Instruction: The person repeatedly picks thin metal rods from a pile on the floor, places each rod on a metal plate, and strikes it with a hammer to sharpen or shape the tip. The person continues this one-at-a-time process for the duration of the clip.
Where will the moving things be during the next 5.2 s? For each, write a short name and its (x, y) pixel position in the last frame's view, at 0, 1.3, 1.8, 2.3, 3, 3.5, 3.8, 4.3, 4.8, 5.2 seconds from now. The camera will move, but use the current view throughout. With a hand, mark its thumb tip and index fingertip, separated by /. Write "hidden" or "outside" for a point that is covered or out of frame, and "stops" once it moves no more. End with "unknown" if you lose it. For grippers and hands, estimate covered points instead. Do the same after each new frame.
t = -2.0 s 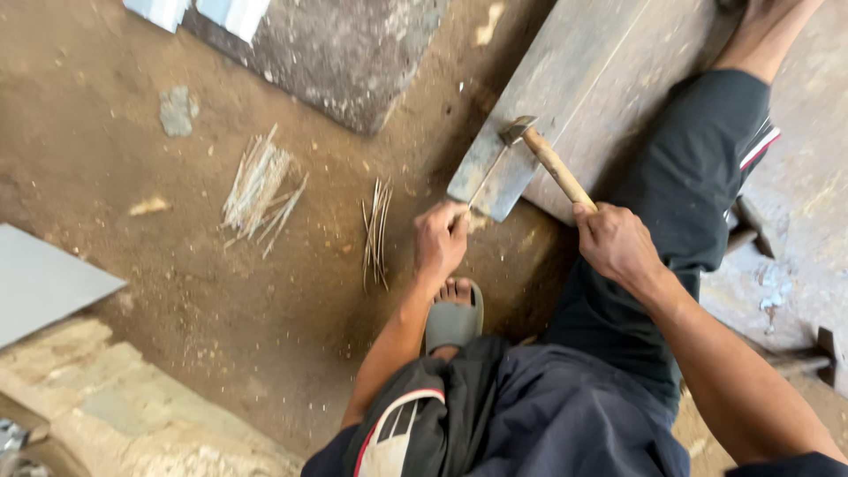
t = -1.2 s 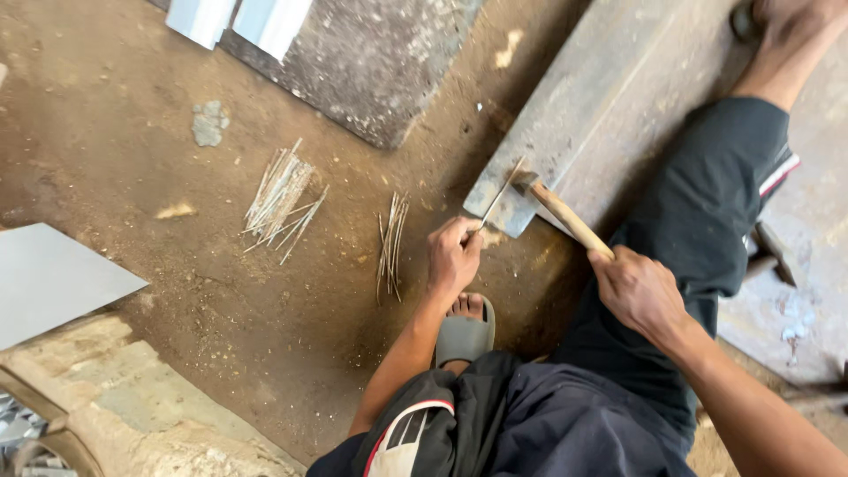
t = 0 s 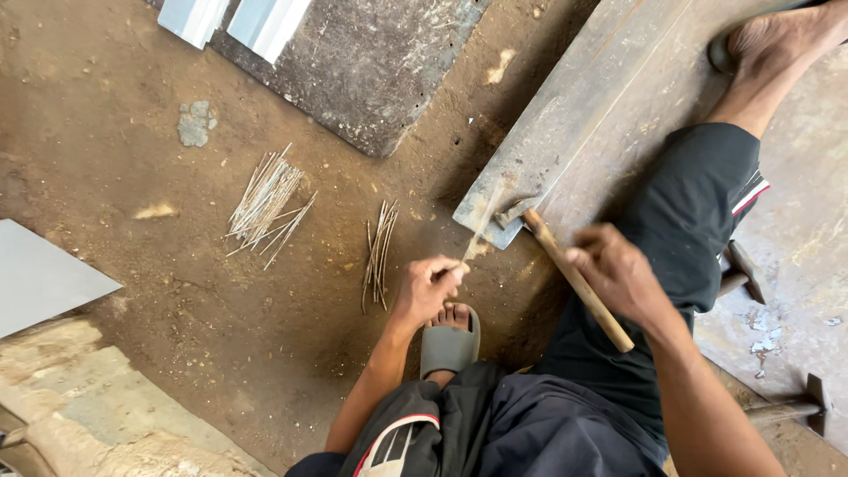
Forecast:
wooden-handled hammer: (563, 265) (557, 232) (560, 201) (567, 197) (557, 222) (549, 246) (564, 238) (564, 241) (563, 242) (560, 228)
thin metal rod: (481, 227) (501, 204) (499, 202) (501, 201) (499, 208) (500, 204) (448, 195) hidden hidden hidden
thin metal rod: hidden hidden hidden hidden hidden hidden hidden hidden (369, 249) (459, 222)
left hand: (463, 273)/(467, 269) (484, 246)/(480, 243) (479, 251)/(475, 247) (480, 251)/(474, 247) (482, 248)/(473, 244) (482, 248)/(472, 244) (437, 237)/(431, 237) (321, 257)/(313, 249) (368, 271)/(362, 266) (447, 253)/(443, 245)
right hand: (567, 254)/(580, 242) (572, 271)/(586, 292) (577, 247)/(591, 271) (577, 243)/(591, 272) (576, 263)/(594, 285) (568, 291)/(583, 303) (578, 276)/(596, 297) (580, 274)/(601, 301) (578, 272)/(599, 298) (576, 265)/(589, 291)

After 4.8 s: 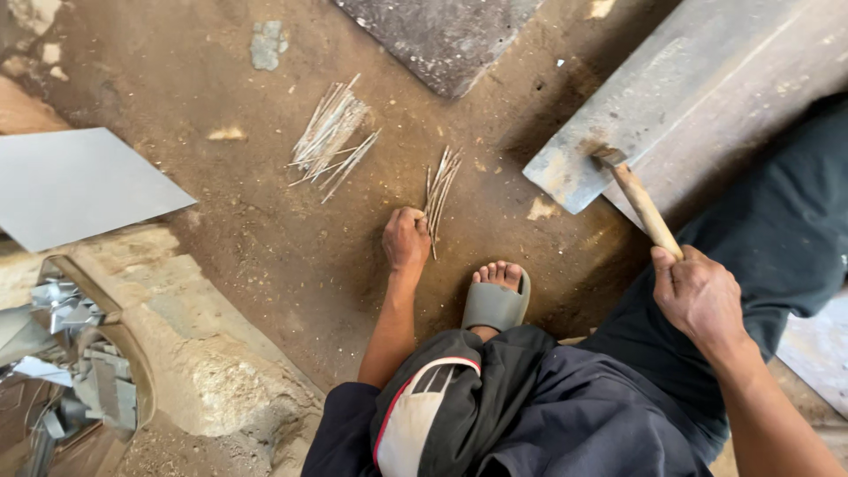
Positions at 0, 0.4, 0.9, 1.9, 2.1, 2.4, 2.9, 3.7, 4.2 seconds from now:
wooden-handled hammer: (647, 212) (647, 196) (645, 199) (645, 205) (664, 169) (652, 185) (674, 171) (652, 178) (663, 173)
thin metal rod: (428, 193) (530, 177) (569, 170) (568, 166) (571, 164) (568, 170) (566, 160) stops
left hand: (424, 216)/(419, 211) (512, 208)/(508, 199) (533, 201)/(537, 192) (536, 205)/(540, 201) (536, 201)/(534, 195) (534, 205)/(537, 201) (535, 200)/(538, 204) (540, 199)/(542, 205) (537, 200)/(538, 191)
right hand: (659, 249)/(676, 280) (658, 240)/(666, 271) (664, 247)/(675, 271) (653, 247)/(666, 272) (670, 229)/(676, 249) (663, 238)/(678, 263) (681, 225)/(688, 258) (658, 235)/(667, 265) (672, 225)/(684, 256)

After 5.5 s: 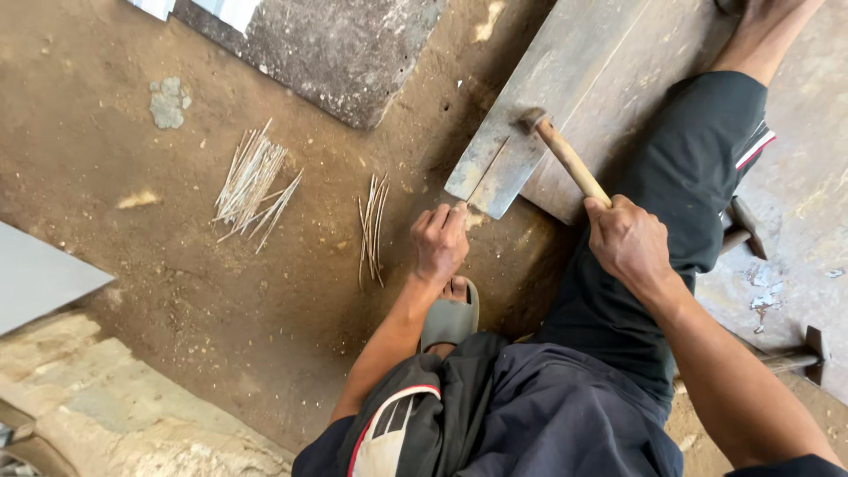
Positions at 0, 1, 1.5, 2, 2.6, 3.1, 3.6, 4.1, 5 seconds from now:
wooden-handled hammer: (571, 162) (537, 213) (560, 222) (571, 241) (564, 231) (551, 176) (557, 182) (539, 202) (543, 202)
thin metal rod: (486, 171) (486, 170) (428, 169) (496, 216) (476, 177) (486, 167) stops
left hand: (461, 215)/(463, 202) (460, 218)/(462, 204) (446, 210)/(449, 210) (425, 203)/(408, 178) (458, 215)/(456, 215) (465, 207)/(464, 207) stops
right hand: (588, 209)/(608, 235) (563, 243)/(585, 259) (581, 242)/(587, 264) (536, 229)/(538, 230) (562, 244)/(571, 266) (572, 219)/(587, 245) (576, 225)/(586, 248) (566, 238)/(579, 261) (566, 242)/(584, 261)

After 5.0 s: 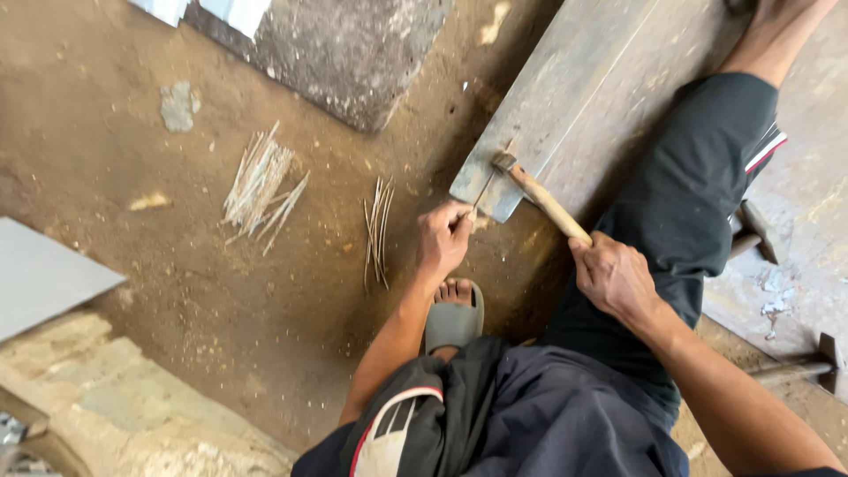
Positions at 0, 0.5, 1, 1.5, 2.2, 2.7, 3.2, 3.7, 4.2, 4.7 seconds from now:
wooden-handled hammer: (549, 204) (537, 229) (564, 175) (554, 197) (564, 183) (566, 193) (556, 210) (574, 205) (573, 201) (572, 177)
thin metal rod: hidden hidden hidden hidden hidden hidden hidden hidden (358, 232) (493, 166)
left hand: (472, 212)/(471, 208) (471, 212)/(470, 209) (474, 215)/(471, 210) (472, 215)/(472, 211) (473, 216)/(470, 214) (476, 218)/(470, 213) (476, 219)/(467, 214) (290, 222)/(277, 216) (356, 250)/(351, 250) (467, 215)/(466, 208)
right hand: (571, 245)/(589, 263) (561, 265)/(582, 279) (584, 226)/(599, 248) (578, 241)/(595, 263) (588, 224)/(609, 248) (593, 229)/(612, 254) (582, 251)/(600, 266) (590, 241)/(610, 274) (590, 238)/(610, 267) (589, 229)/(600, 258)

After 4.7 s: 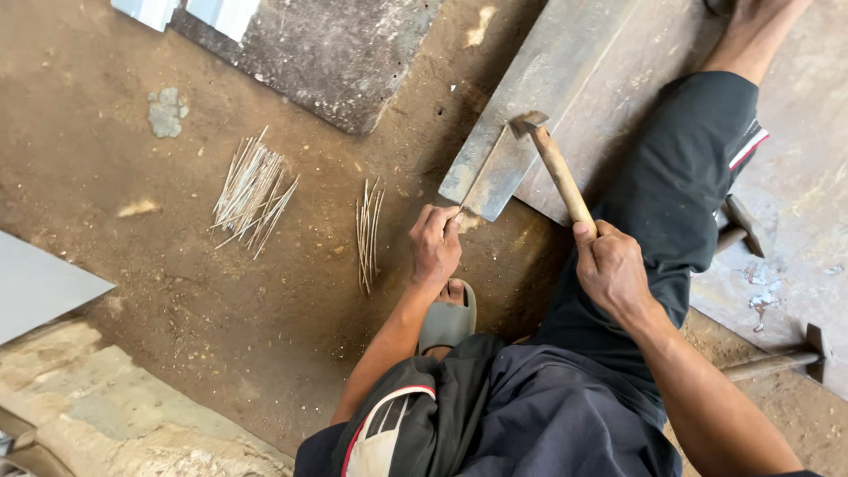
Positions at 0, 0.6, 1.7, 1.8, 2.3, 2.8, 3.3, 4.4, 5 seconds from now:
wooden-handled hammer: (560, 176) (560, 180) (547, 183) (553, 171) (545, 165) (550, 164) (538, 202) (535, 210) (557, 215)
thin metal rod: (482, 167) (483, 170) (477, 178) (479, 173) (475, 169) (480, 168) (481, 166) (483, 168) (414, 174)
right hand: (578, 227)/(590, 256) (580, 224)/(592, 251) (570, 224)/(590, 247) (574, 213)/(592, 237) (564, 211)/(582, 238) (571, 212)/(588, 235) (559, 242)/(581, 266) (562, 240)/(584, 259) (556, 248)/(585, 259)

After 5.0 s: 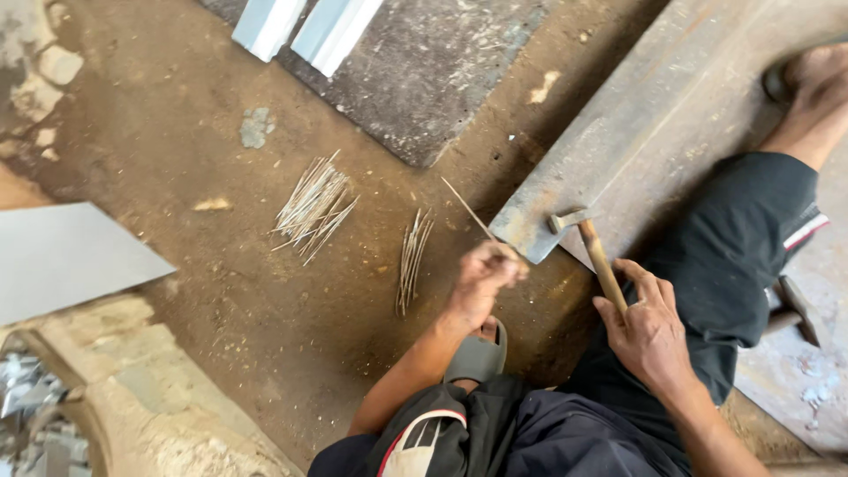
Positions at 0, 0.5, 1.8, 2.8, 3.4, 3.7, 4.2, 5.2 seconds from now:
wooden-handled hammer: (603, 269) (608, 282) (593, 240) (606, 225) (585, 256) (593, 275) (613, 232) (597, 264)
thin metal rod: (469, 212) (550, 297) (532, 226) (535, 221) (535, 222) (538, 224) (538, 224) (324, 222)
left hand: (514, 264)/(512, 263) (497, 286)/(503, 281) (515, 259)/(515, 257) (515, 262)/(514, 256) (516, 264)/(514, 259) (517, 263)/(515, 257) (517, 264)/(514, 260) (315, 243)/(307, 233)
right hand: (598, 300)/(627, 317) (597, 308)/(606, 322) (606, 285)/(616, 302) (620, 267)/(632, 293) (603, 296)/(621, 320) (606, 301)/(620, 325) (625, 266)/(633, 290) (608, 298)/(631, 327)

